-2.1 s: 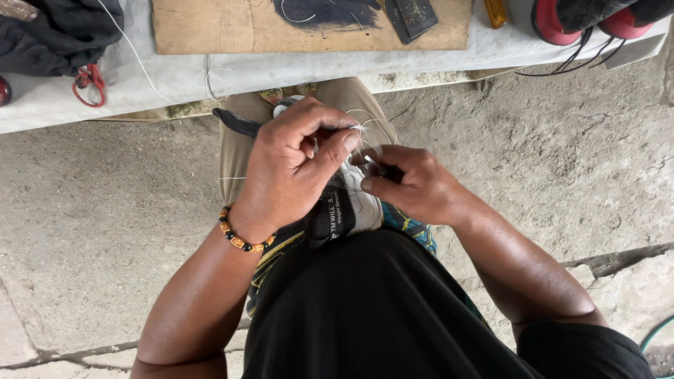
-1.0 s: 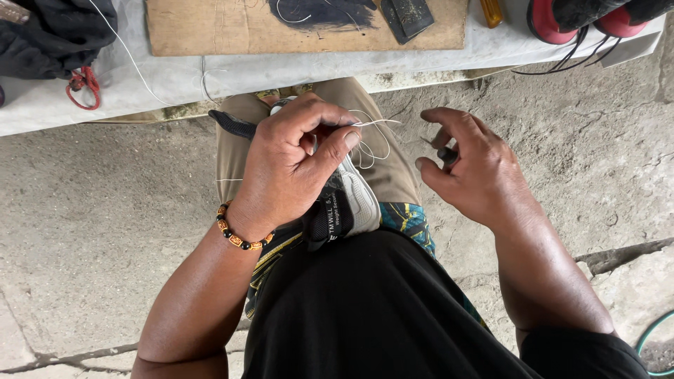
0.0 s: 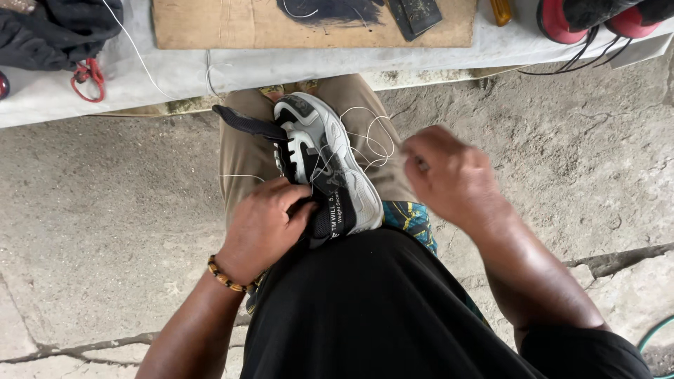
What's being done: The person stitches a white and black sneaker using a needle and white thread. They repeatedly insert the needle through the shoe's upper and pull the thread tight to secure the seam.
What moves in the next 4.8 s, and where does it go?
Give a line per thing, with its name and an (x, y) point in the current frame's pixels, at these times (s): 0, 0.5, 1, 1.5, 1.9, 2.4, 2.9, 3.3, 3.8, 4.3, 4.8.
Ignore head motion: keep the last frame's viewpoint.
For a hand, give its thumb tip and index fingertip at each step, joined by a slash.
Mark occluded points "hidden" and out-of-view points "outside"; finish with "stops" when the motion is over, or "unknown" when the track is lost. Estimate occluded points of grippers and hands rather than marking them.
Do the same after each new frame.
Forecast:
red-handled stitching awl: (419, 163) (385, 185) (383, 190) (396, 205) (389, 202) (390, 201) (396, 197) (389, 211) (385, 210) (386, 212) (370, 209)
left hand: (311, 206)/(312, 194) (298, 199)/(292, 198) (242, 168)/(242, 138) (295, 188)/(289, 185) (301, 214)/(297, 231) (305, 199)/(283, 197) (328, 223)/(315, 208) (336, 216)/(336, 219) (336, 218)/(341, 217) (332, 219)/(338, 213) (332, 222)/(339, 218)
right hand: (408, 156)/(403, 151) (369, 189)/(367, 185) (365, 193)/(352, 173) (378, 189)/(366, 193) (380, 176)/(374, 185) (375, 175)/(372, 188) (377, 179)/(368, 182) (385, 218)/(370, 196) (382, 216)/(368, 199) (382, 214)/(369, 200) (375, 212)/(377, 212)

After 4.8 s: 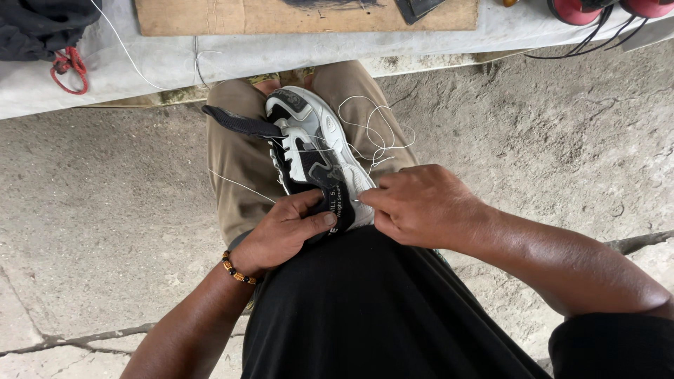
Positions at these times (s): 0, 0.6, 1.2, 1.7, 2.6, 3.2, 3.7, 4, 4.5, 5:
red-handled stitching awl: (369, 204) (372, 196) (375, 188) (387, 181) (372, 188) (369, 189) (392, 181) (390, 186) (388, 187) (378, 181)
left hand: (330, 217)/(337, 213) (333, 216)/(334, 217) (333, 201)/(334, 203) (286, 162)/(274, 141) (259, 199)/(262, 202) (326, 198)/(337, 192) (327, 199)/(335, 193) (323, 196)/(318, 195) (252, 167)/(242, 174) (273, 173)/(261, 156)
right hand: (374, 208)/(376, 207) (370, 212)/(372, 203) (370, 194)/(361, 191) (380, 187)/(372, 184) (369, 198)/(367, 184) (364, 198)/(369, 187) (364, 196)/(401, 180) (366, 198)/(368, 187) (374, 195)/(366, 180) (375, 182)/(368, 173)

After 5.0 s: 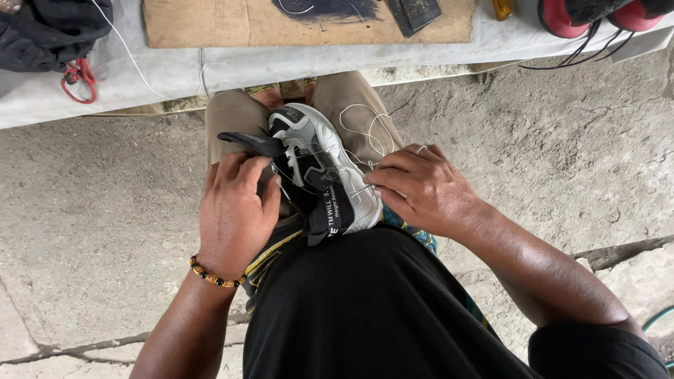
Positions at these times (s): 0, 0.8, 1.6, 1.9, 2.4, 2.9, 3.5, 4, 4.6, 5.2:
white and black sneaker: (325, 171) (325, 171) (325, 171) (328, 169) (338, 189) (338, 189) (333, 191) (330, 171) (330, 171) (336, 188)
red-handled stitching awl: (379, 187) (457, 212) (404, 172) (428, 156) (400, 172) (446, 169) (378, 180) (445, 150) (420, 154) (388, 175)
white thread: (369, 137) (375, 153) (364, 141) (368, 145) (361, 152) (396, 171) (354, 144) (401, 148) (375, 140) (362, 144)
left hand: (276, 180)/(265, 163) (386, 185)/(374, 177) (340, 141)/(339, 131) (347, 186)/(353, 174) (361, 165)/(372, 156) (379, 188)/(382, 174) (364, 152)/(373, 144) (372, 184)/(378, 176) (364, 182)/(359, 148) (356, 124)/(360, 93)
right hand: (376, 188)/(369, 180) (465, 222)/(435, 185) (380, 188)/(372, 185) (399, 174)/(392, 166) (373, 179)/(367, 156) (410, 193)/(401, 184) (348, 187)/(352, 178) (406, 163)/(397, 150) (386, 164)/(378, 154) (363, 186)/(359, 186)

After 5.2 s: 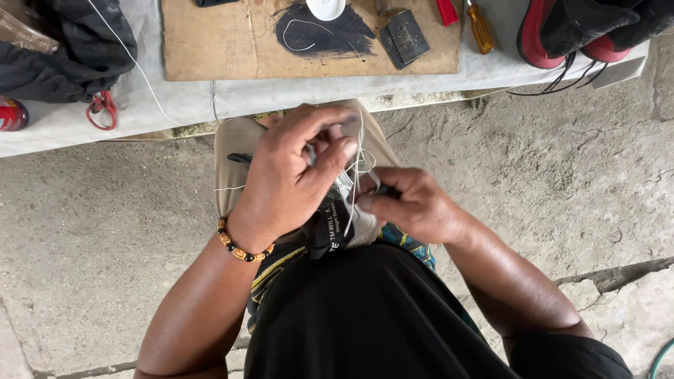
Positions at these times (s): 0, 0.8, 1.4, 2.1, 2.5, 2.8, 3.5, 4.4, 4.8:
white and black sneaker: (335, 202) (324, 190) (323, 188) stops
red-handled stitching awl: (383, 192) (377, 200) (388, 208) (386, 210) (382, 212) (379, 210) (383, 224) stops
white thread: (359, 163) (353, 151) stops
left hand: (353, 145)/(356, 119) (295, 209)/(294, 195) (278, 202)/(275, 201) (298, 218)/(297, 206) (295, 204)/(269, 210) (282, 195)/(257, 202) (336, 228)/(329, 233) stops
right hand: (360, 202)/(357, 202) (366, 205)/(368, 204) (376, 186)/(372, 196) (373, 191)/(369, 200) (366, 197)/(366, 211) (362, 197)/(362, 209) (376, 230)/(365, 210) (382, 225)/(369, 210) (380, 226)/(365, 211)

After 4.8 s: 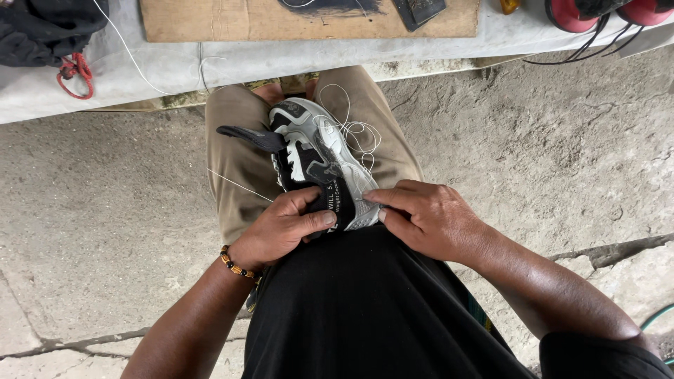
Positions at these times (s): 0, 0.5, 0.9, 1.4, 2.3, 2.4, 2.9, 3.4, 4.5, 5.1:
red-handled stitching awl: (383, 207) (371, 203) (371, 200) (372, 197) (374, 195) (375, 195) (367, 196) (366, 197) (383, 196) (384, 188)
left hand: (335, 211)/(332, 213) (337, 212)/(333, 215) (336, 220)/(334, 219) (329, 206)/(305, 185) (261, 199)/(259, 183) (268, 194)/(262, 175) (281, 228)/(285, 223) (331, 198)/(343, 192) (254, 172)/(239, 176) (292, 179)/(286, 162)
right hand: (383, 211)/(366, 194) (384, 208)/(367, 200) (375, 214)/(378, 210) (373, 209)/(372, 195) (372, 204)/(375, 191) (373, 205)/(374, 191) (370, 207)/(371, 192) (364, 205)/(372, 193) (377, 204)/(367, 187) (387, 192)/(379, 182)

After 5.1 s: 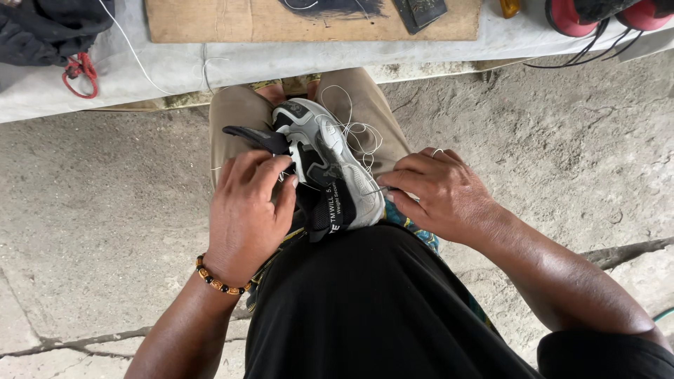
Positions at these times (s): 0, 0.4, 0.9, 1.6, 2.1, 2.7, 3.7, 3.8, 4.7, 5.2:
white and black sneaker: (326, 167) (326, 164) (322, 161) (322, 161) (322, 161) (342, 197) (331, 171) (331, 171) (327, 166) (324, 163)
red-handled stitching awl: (385, 188) (399, 195) (441, 199) (451, 152) (412, 161) (392, 178) (443, 117) (436, 134) (400, 205) (394, 208)
white thread: (357, 135) (357, 137) (370, 144) (388, 146) (372, 135) (374, 143) (383, 136) stops
left hand: (294, 179)/(289, 161) (337, 208)/(345, 186) (382, 175)/(378, 173) (384, 187)/(380, 182) (368, 150)/(365, 132) (382, 119)/(379, 113) (304, 157)/(305, 153) (295, 185)/(296, 174) (308, 208)/(310, 189) (292, 190)/(272, 188)
right hand: (388, 192)/(380, 182) (394, 195)/(376, 199) (413, 219)/(408, 195) (421, 163)/(413, 157) (386, 176)/(381, 170) (361, 187)/(358, 187) (416, 114)/(437, 60) (422, 121)/(423, 110) (390, 182)/(382, 196) (373, 190)/(365, 203)

